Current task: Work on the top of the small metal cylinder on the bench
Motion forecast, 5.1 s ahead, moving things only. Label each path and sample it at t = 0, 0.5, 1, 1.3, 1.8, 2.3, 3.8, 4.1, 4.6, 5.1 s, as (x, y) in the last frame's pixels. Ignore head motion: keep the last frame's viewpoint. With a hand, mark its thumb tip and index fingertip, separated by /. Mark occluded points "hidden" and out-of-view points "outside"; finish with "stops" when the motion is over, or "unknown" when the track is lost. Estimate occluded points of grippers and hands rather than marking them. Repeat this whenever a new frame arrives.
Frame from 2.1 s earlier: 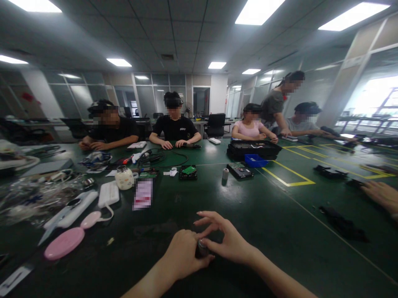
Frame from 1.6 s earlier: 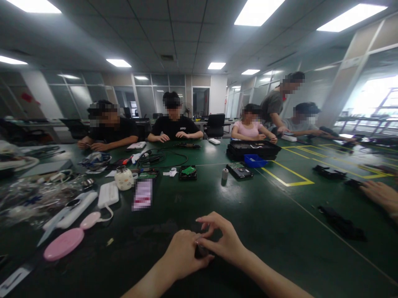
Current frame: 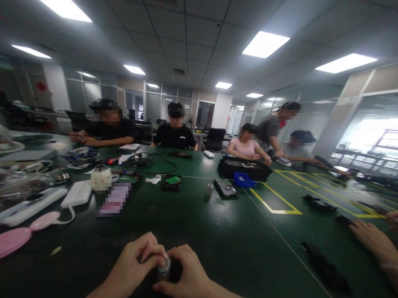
left hand: (163, 253)/(143, 260) (158, 241)/(151, 240) (160, 242)/(148, 248) (165, 256)/(148, 262) (168, 262)/(156, 256) (166, 264)/(164, 254) (167, 257)/(159, 247) (166, 260)/(164, 248) (164, 260)/(160, 246) (157, 235)/(141, 234)
right hand: (153, 297)/(162, 263) (153, 293)/(159, 266) (152, 292)/(162, 260) (152, 290)/(159, 259) (151, 293)/(162, 261) (155, 286)/(158, 259) (155, 275)/(157, 256) stops

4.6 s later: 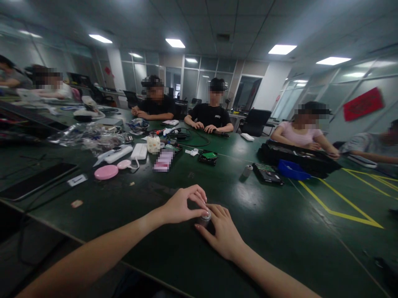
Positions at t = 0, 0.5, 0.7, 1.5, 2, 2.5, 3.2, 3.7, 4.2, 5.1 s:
left hand: (210, 214)/(206, 203) (203, 194)/(191, 190) (198, 200)/(192, 194) (209, 208)/(201, 203) (207, 211)/(203, 204) (209, 209)/(205, 201) (207, 215)/(209, 205) (205, 206)/(195, 209) (200, 209)/(199, 203) (211, 212)/(203, 204)

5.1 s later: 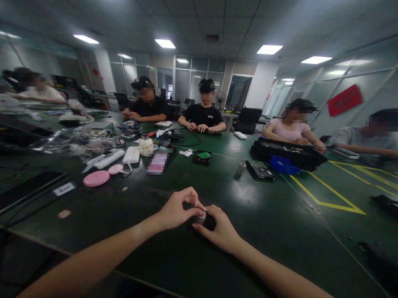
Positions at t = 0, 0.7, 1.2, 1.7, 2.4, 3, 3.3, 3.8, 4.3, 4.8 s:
left hand: (205, 212)/(197, 205) (203, 215)/(205, 200) (195, 203)/(191, 193) (195, 204)/(192, 196) (203, 214)/(202, 204) (206, 213)/(198, 202) (206, 210)/(193, 202) (194, 194)/(183, 188) (192, 205)/(189, 193) (202, 207)/(193, 202)

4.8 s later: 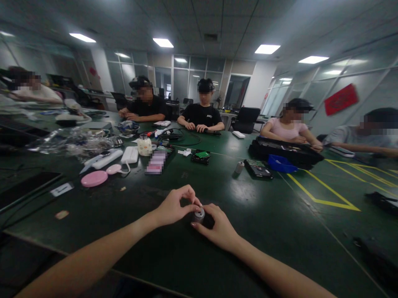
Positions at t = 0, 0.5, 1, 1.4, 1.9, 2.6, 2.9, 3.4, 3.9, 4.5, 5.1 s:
left hand: (200, 206)/(192, 201) (202, 210)/(193, 207) (203, 215)/(197, 202) (204, 215)/(195, 200) (203, 212)/(200, 203) (192, 207)/(194, 205) (198, 205)/(193, 200) (204, 211)/(194, 204) (204, 213)/(201, 204) (197, 196)/(185, 192) (192, 207)/(187, 199)

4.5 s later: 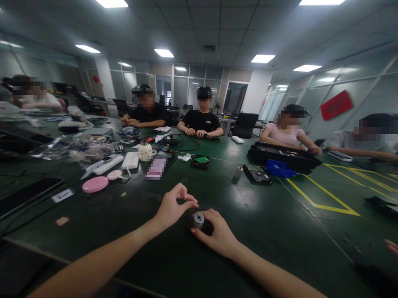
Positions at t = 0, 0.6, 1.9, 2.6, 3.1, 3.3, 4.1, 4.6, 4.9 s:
left hand: (196, 201)/(185, 198) (191, 212)/(186, 205) (201, 219)/(196, 207) (202, 216)/(200, 207) (203, 221)/(199, 209) (201, 220)/(198, 207) (192, 213)/(189, 201) (202, 214)/(192, 207) (202, 217)/(199, 212)

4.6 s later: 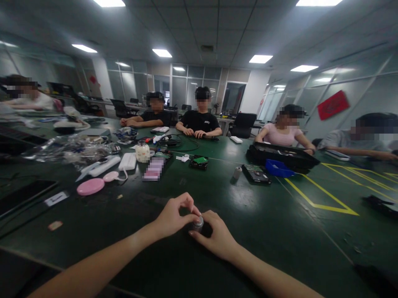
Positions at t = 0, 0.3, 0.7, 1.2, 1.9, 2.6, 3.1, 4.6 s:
left hand: (200, 217)/(190, 209) (201, 219)/(197, 214) (201, 219)/(196, 210) (200, 220)/(201, 205) (193, 210)/(192, 199) (196, 208)/(188, 201) (201, 218)/(194, 212) (201, 218)/(197, 212)

